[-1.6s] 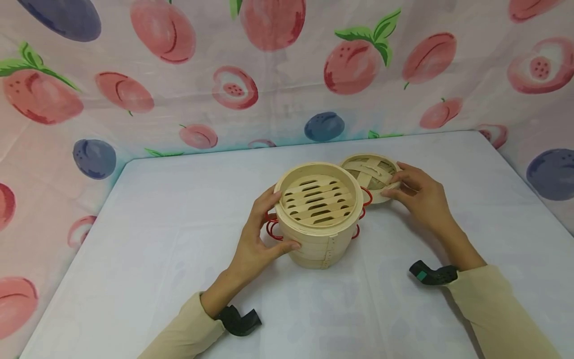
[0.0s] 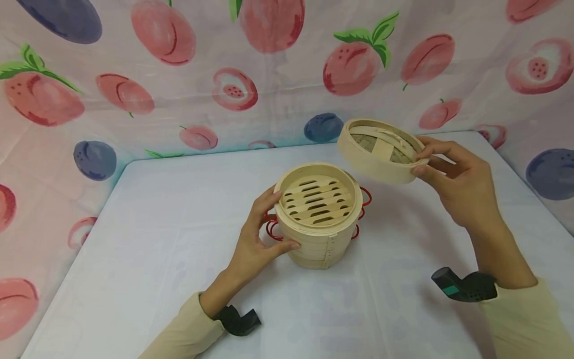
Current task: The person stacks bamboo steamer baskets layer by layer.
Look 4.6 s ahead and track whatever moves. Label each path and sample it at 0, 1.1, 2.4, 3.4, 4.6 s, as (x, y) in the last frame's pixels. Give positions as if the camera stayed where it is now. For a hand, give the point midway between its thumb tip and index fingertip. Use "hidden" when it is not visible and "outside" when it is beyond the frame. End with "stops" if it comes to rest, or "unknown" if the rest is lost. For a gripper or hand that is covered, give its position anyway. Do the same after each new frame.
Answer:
round woven bamboo steamer lid: (383, 149) (344, 167) (324, 180) (317, 185) (319, 186)
left hand: (291, 218) (290, 218) (285, 212) stops
right hand: (415, 164) (378, 180) (358, 193) (352, 199) (353, 197)

